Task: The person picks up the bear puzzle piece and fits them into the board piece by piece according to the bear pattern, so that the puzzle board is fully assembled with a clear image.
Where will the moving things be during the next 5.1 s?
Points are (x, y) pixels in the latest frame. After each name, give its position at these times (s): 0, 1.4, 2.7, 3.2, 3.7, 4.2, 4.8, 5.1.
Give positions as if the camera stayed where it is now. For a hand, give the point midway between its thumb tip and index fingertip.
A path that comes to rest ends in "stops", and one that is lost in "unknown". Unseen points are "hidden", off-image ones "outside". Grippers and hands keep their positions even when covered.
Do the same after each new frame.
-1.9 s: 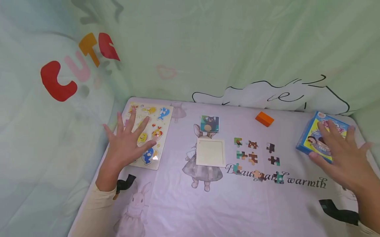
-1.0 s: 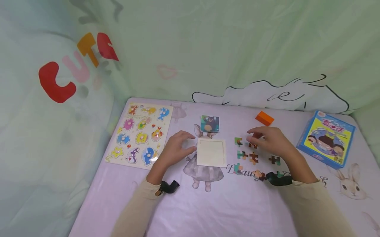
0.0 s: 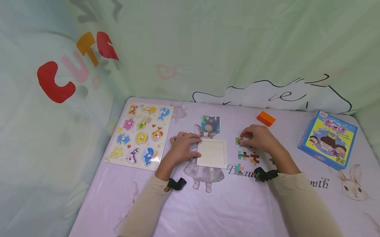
green corner puzzle piece: (239, 142) (212, 143) (204, 144) stops
right hand: (248, 140) (223, 141) (215, 141) (215, 142) (219, 146) (218, 146) (227, 140) (247, 137)

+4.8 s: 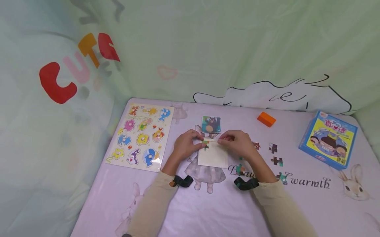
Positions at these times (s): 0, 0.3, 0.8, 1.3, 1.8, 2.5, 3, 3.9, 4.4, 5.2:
brown bear-face puzzle piece: (256, 145) (256, 145) (255, 145) (254, 145) (254, 144) (249, 142) (233, 142) (215, 143) (212, 145) (212, 145)
right hand: (228, 141) (248, 137) (264, 141) (264, 144) (264, 144) (260, 141) (243, 139) (226, 141) (224, 142) (223, 143)

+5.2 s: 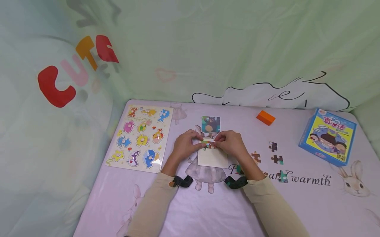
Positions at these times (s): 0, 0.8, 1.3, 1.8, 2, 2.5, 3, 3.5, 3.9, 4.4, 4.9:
right hand: (223, 142) (227, 143) (227, 143) (227, 144) (226, 144) (227, 144) (227, 144) (228, 144) (228, 145) (245, 142) (276, 140)

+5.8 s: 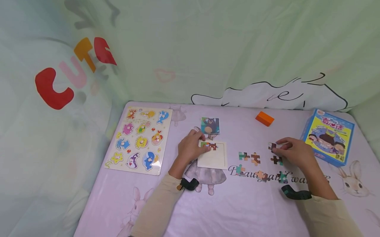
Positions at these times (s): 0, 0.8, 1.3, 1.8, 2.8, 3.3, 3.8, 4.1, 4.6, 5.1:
dark corner puzzle piece: (273, 147) (273, 147) (264, 145) (242, 146) (221, 147) stops
right hand: (283, 147) (285, 146) (276, 145) (254, 143) (230, 143) stops

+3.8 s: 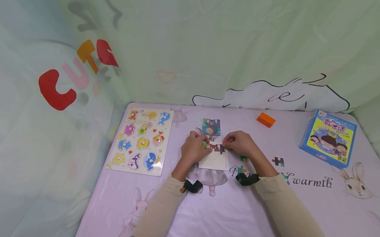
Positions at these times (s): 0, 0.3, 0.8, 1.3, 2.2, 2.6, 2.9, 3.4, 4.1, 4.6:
right hand: (231, 144) (231, 145) (232, 145) (232, 145) (230, 144) (230, 144) (230, 144) (237, 143) (255, 155) (255, 157)

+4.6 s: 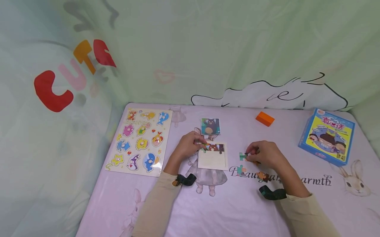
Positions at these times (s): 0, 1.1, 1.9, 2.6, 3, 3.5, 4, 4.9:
teal edge puzzle piece: (243, 156) (229, 155) (206, 154) stops
right hand: (254, 156) (241, 153) (219, 151) (217, 152) stops

